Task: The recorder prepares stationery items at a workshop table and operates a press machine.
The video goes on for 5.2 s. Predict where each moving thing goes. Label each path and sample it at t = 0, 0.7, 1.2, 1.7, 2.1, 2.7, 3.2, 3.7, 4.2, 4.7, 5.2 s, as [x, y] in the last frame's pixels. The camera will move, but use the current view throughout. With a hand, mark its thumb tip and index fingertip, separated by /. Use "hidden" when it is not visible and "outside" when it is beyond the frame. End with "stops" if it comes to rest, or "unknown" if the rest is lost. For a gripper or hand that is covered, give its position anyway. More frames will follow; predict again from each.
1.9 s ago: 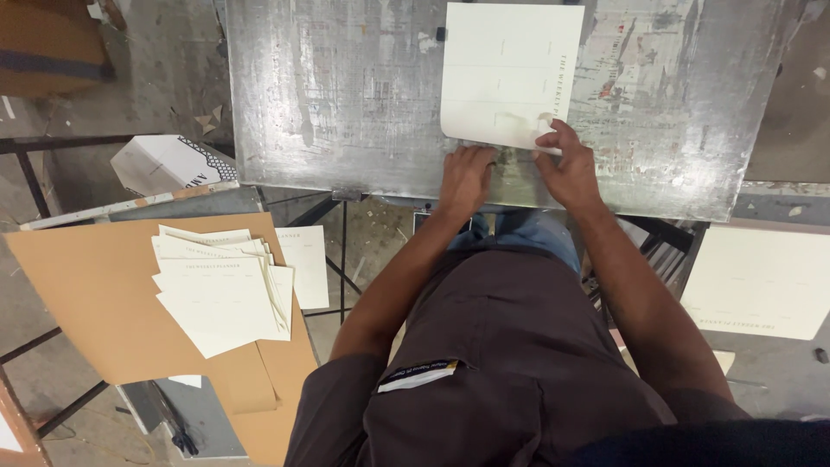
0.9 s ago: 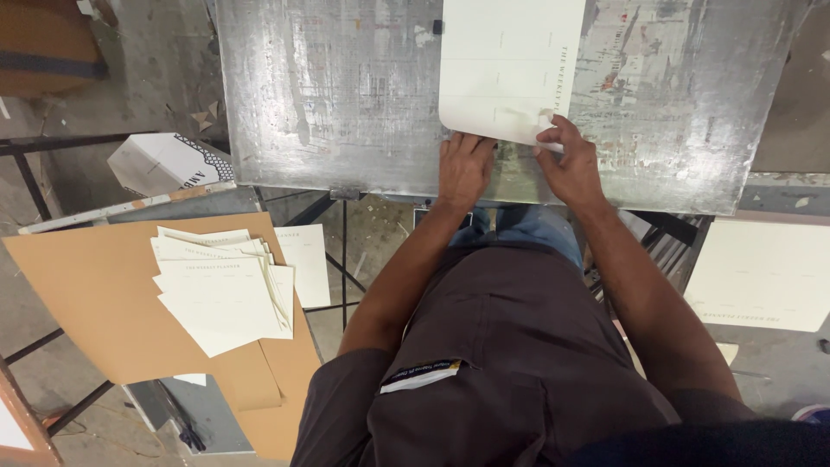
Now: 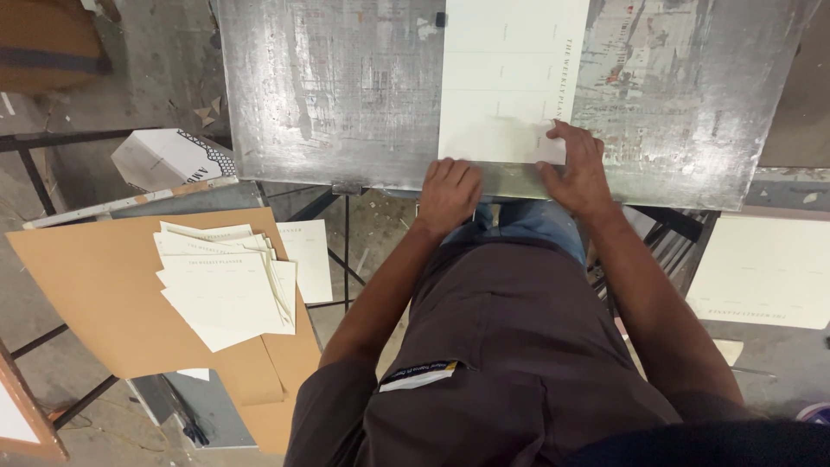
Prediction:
cream weekly planner sheet: [510, 78] [511, 75] [524, 7] [199, 63] [321, 92] stops
small piece of tape: [550, 127] [574, 165] [572, 164] [516, 138] [495, 126] [486, 126] [483, 123] [479, 123] [477, 125] [481, 121] [482, 120]
left hand: [479, 183]/[477, 174] [480, 160]/[488, 150] [455, 35]/[459, 22] [195, 133]/[190, 136] [373, 163]/[369, 160] [463, 151]/[470, 121] [460, 153]/[474, 126] [463, 153]/[471, 131] [474, 139]/[468, 134] [478, 117]/[468, 101] [477, 126]/[478, 117]
right hand: [541, 167]/[554, 125] [564, 195]/[578, 166] [568, 187]/[581, 161] [527, 147]/[523, 141] [505, 128]/[506, 128] [493, 127]/[496, 126] [487, 127]/[497, 126] [481, 126]/[505, 123] [481, 132]/[513, 126] [484, 127]/[512, 121] [487, 124]/[509, 119]

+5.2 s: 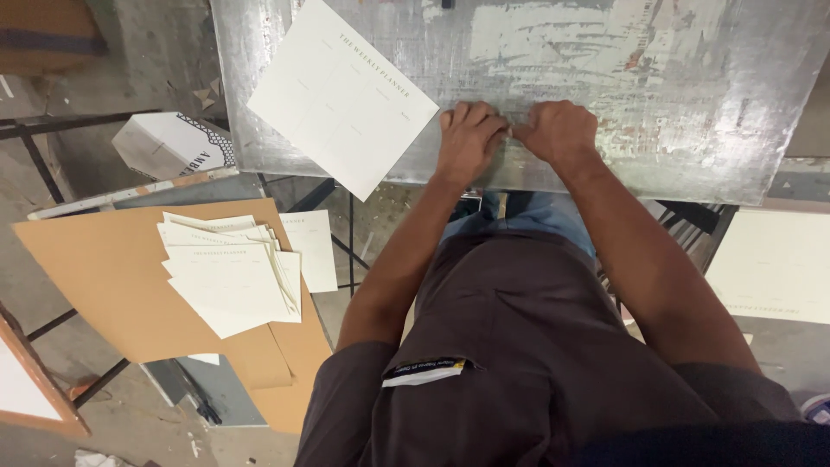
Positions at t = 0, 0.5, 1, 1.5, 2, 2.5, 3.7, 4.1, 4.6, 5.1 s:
right hand: [512, 133]/[536, 127] [511, 126]/[535, 129] [514, 126]/[542, 125] [515, 134]/[522, 126] [509, 137]/[517, 133] [511, 136]/[519, 137] [520, 132]/[536, 113] stops

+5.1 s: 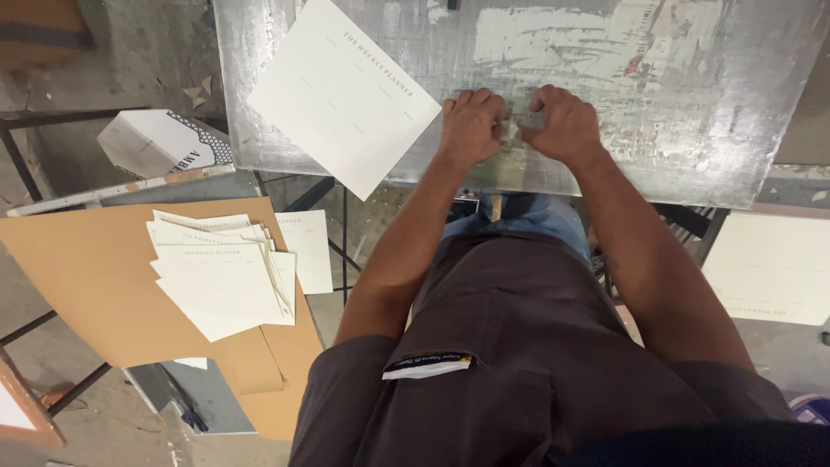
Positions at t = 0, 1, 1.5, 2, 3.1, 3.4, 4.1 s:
cream weekly planner sheet: [344, 97] [344, 97] [344, 97] [355, 87] [572, 73] [553, 78] [546, 51]
left hand: [497, 131]/[499, 119] [497, 129]/[507, 117] [491, 134]/[502, 118] [372, 184]/[375, 194] [498, 160]/[500, 164] [484, 181]/[487, 183] [473, 231]/[470, 231]
right hand: [523, 134]/[537, 108] [517, 126]/[535, 104] [520, 128]/[537, 107] [546, 135]/[555, 117] [578, 168]/[560, 134] [559, 163]/[545, 126] [541, 141]/[535, 104]

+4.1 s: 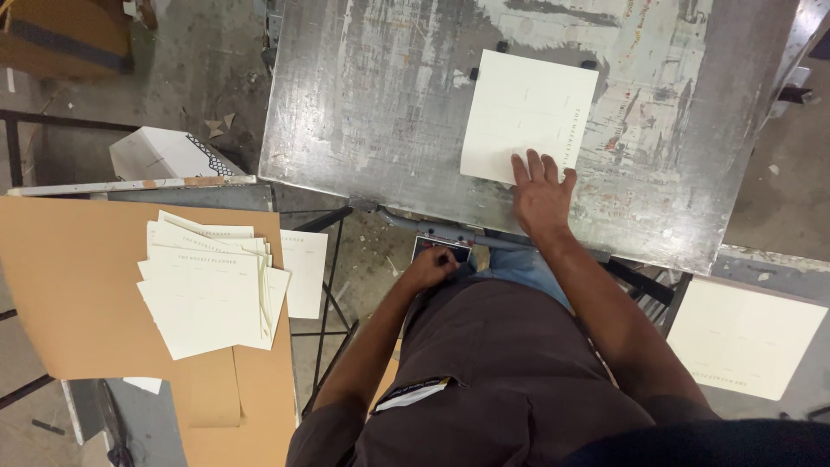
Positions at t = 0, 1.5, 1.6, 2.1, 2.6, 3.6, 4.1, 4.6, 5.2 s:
cream weekly planner sheet: [746, 337] [794, 341] [786, 337] [772, 335] [775, 335] outside [597, 215] [602, 224] [633, 211]
left hand: [455, 265]/[452, 266] [444, 263]/[444, 262] [443, 263]/[442, 260] [441, 263]/[437, 270] [439, 269]/[437, 266] [489, 264]/[486, 264] [552, 220]/[547, 229] [544, 246]/[549, 241] [544, 174]/[546, 120]
right hand: [521, 188]/[518, 156] [680, 299]/[748, 290] [675, 317]/[748, 312] [698, 333]/[722, 326] [687, 333]/[714, 328] [791, 339]/[795, 340] [600, 284]/[599, 276] [630, 287]/[618, 271] [689, 245]/[684, 229]

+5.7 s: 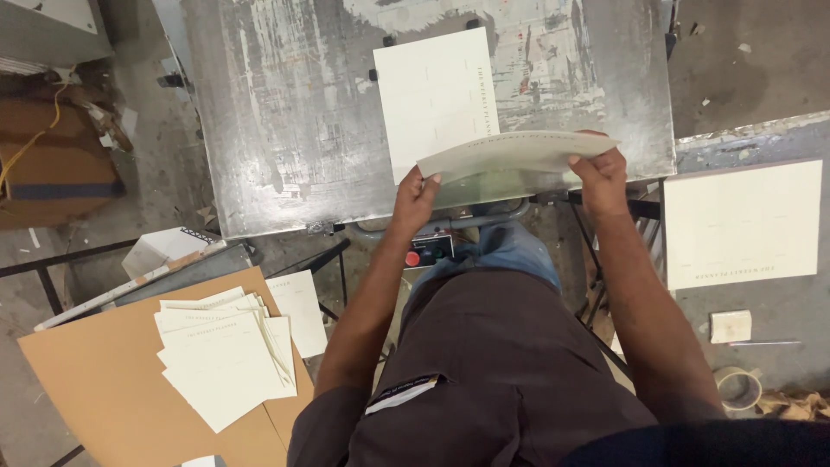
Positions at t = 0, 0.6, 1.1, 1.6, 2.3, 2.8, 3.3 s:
cream weekly planner sheet: [519, 158] [515, 152] [486, 129] [458, 120] [438, 121] [433, 103] [474, 119]
left hand: [439, 179]/[443, 165] [436, 179]/[437, 166] [393, 150]/[377, 128] [443, 203]/[439, 193] [404, 195]/[403, 181] [394, 178]/[385, 165] [378, 182]/[357, 170]
right hand: [567, 163]/[572, 137] [570, 158]/[565, 146] [528, 175]/[522, 169] [487, 171]/[480, 171] [507, 177]/[514, 159] [499, 156]/[505, 144] [514, 19]/outside

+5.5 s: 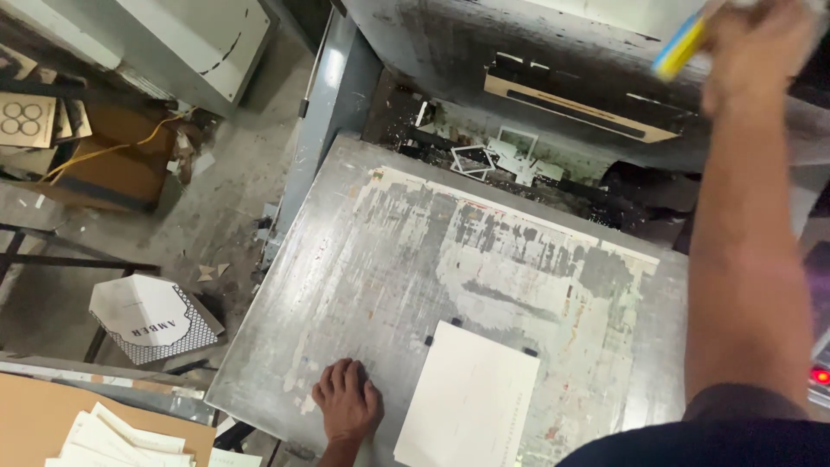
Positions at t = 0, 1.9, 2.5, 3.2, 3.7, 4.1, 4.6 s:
cream weekly planner sheet: [469, 400] [469, 400] [469, 400] [469, 400] [469, 400] [469, 400] [458, 357]
yellow and blue glue bottle: [682, 47] outside hidden hidden hidden hidden hidden
right hand: [701, 46]/[723, 14] outside outside [464, 439]/[484, 417] [468, 429]/[484, 411] [474, 426]/[494, 405] [510, 358]/[533, 340]

